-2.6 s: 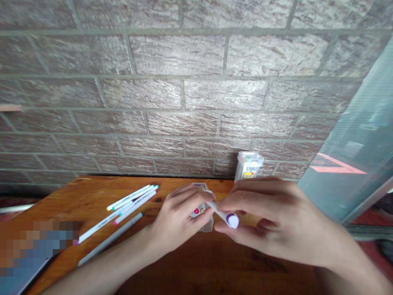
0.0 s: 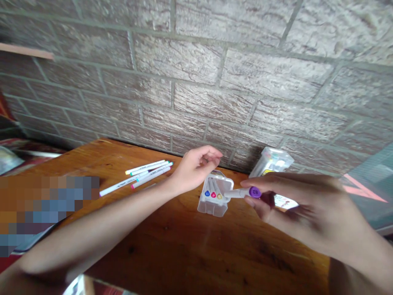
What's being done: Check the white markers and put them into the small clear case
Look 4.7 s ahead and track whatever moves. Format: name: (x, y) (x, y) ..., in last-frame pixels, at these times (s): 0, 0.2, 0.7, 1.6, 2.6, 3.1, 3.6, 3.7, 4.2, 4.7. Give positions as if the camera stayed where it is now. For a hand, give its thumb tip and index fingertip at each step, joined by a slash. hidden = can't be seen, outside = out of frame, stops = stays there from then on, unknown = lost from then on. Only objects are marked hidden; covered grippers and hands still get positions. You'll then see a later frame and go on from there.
white marker with purple ends: (239, 193) (234, 196) (226, 201) (225, 196) (224, 191) stops
white marker with pink ends: (152, 177) (152, 177) (152, 177) (152, 177) (152, 177) (153, 176) (154, 175) (155, 174) (161, 153) (244, 195)
left hand: (220, 160)/(223, 159) (219, 163)/(224, 160) (219, 168)/(227, 165) (221, 170)/(228, 167) (217, 159)/(220, 161) (165, 176)/(166, 180) (154, 180)/(156, 179) (156, 180)/(159, 179) (163, 158)/(164, 157) (236, 207)/(241, 193)
right hand: (253, 202)/(244, 200) (249, 203)/(233, 199) (237, 207)/(228, 209) (230, 198)/(231, 204) (237, 193)/(234, 195) unknown

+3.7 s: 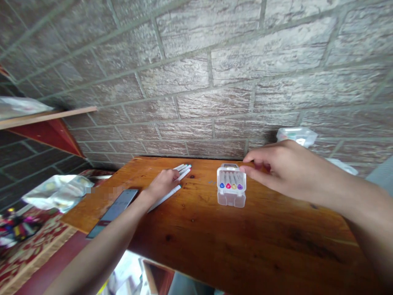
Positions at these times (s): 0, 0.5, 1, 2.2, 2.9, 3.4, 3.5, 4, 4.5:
white marker with pink ends: (177, 178) (177, 159) (250, 179) (247, 198) (245, 193) (245, 194) (245, 194) (246, 194) (248, 194)
left hand: (179, 182)/(182, 182) (179, 162)/(180, 161) (244, 191)/(247, 178) (230, 196)/(231, 196) (223, 193)/(230, 191) (223, 193)/(227, 191) (225, 194)/(227, 191) (231, 196)/(230, 192) (230, 195)/(229, 193)
right hand: (246, 169)/(249, 174) (251, 164)/(253, 169) (258, 176)/(255, 181) (262, 202)/(261, 198) (268, 198)/(265, 194) (265, 198)/(260, 192) (266, 199)/(261, 193) (268, 198)/(263, 193) (269, 199)/(265, 193)

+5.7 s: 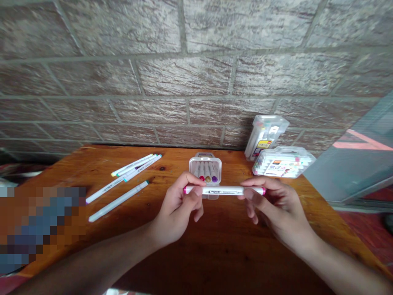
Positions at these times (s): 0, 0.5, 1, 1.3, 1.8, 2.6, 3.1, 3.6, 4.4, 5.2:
left hand: (201, 186)/(203, 189) (201, 183)/(200, 194) (206, 186)/(205, 187) (207, 187)/(204, 191) (206, 187)/(203, 190) (199, 179)/(206, 182) (197, 185)/(208, 185) (196, 181)/(207, 181) (188, 175)/(201, 175) (203, 183)/(206, 184)
right hand: (245, 191)/(242, 188) (244, 190)/(242, 192) (241, 191)/(241, 183) (243, 190)/(240, 188) (242, 194)/(242, 188) (250, 184)/(245, 180) (242, 194)/(245, 187) (250, 187)/(246, 186) (259, 177)/(246, 173) (248, 186)/(243, 184)

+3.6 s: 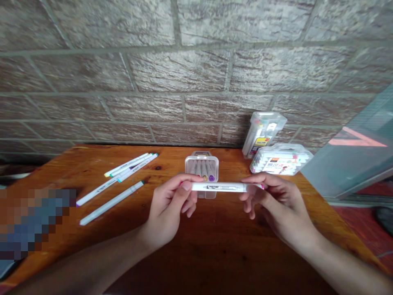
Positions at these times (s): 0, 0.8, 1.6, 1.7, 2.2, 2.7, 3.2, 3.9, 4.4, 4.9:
left hand: (191, 181)/(204, 181) (183, 174)/(198, 175) (199, 182)/(203, 184) (197, 181)/(203, 181) (187, 177)/(200, 176) (186, 177)/(200, 178) (205, 189)/(199, 191) (188, 176)/(199, 176) (189, 178)/(199, 178) (205, 189)/(199, 189)
right hand: (248, 186)/(243, 185) (257, 176)/(244, 171) (246, 186)/(241, 183) (248, 183)/(242, 180) (256, 175)/(244, 174) (259, 176)/(245, 175) (239, 190)/(242, 186) (256, 177)/(244, 174) (256, 179)/(245, 177) (242, 190)/(243, 184)

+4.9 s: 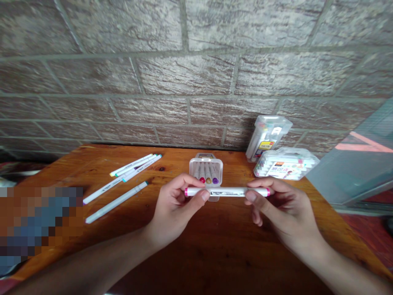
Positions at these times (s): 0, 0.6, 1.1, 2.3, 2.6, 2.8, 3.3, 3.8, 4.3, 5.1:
white marker with pink ends: (227, 192) (227, 189) (226, 187) (225, 184) (226, 185) (226, 185) (226, 184) (228, 183) (229, 190) (230, 191)
left hand: (209, 192)/(203, 192) (201, 183)/(204, 186) (196, 180)/(203, 181) (192, 179)/(204, 176) (189, 181)/(203, 177) (189, 178)/(204, 176) (187, 180)/(203, 177) (190, 181)/(203, 174) (207, 188)/(205, 186) (207, 192)/(205, 188)
right hand: (247, 193)/(248, 188) (253, 187)/(249, 186) (256, 185)/(249, 182) (264, 179)/(251, 177) (266, 180)/(252, 176) (269, 181)/(254, 177) (267, 180)/(252, 176) (270, 178)/(253, 177) (248, 193)/(249, 189) (249, 191)/(246, 186)

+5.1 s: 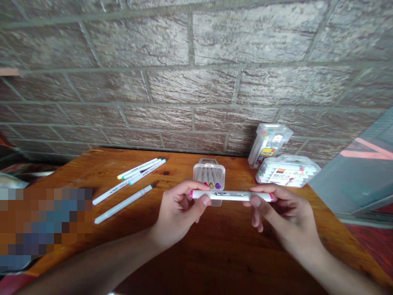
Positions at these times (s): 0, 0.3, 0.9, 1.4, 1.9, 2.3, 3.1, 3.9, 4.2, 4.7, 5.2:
left hand: (210, 196)/(208, 193) (213, 197)/(208, 195) (203, 188)/(209, 186) (196, 185)/(206, 180) (192, 183)/(205, 179) (191, 184)/(205, 179) (197, 184)/(206, 179) (214, 198)/(208, 195) (209, 193)/(209, 192) (211, 195)/(209, 193) (207, 192)/(209, 190)
right hand: (250, 197)/(248, 192) (247, 200)/(248, 196) (257, 192)/(249, 186) (266, 186)/(253, 181) (267, 187)/(253, 181) (268, 187)/(253, 182) (266, 186)/(252, 182) (244, 202)/(249, 197) (251, 195)/(248, 193) (248, 198)/(249, 197) (252, 196)/(249, 194)

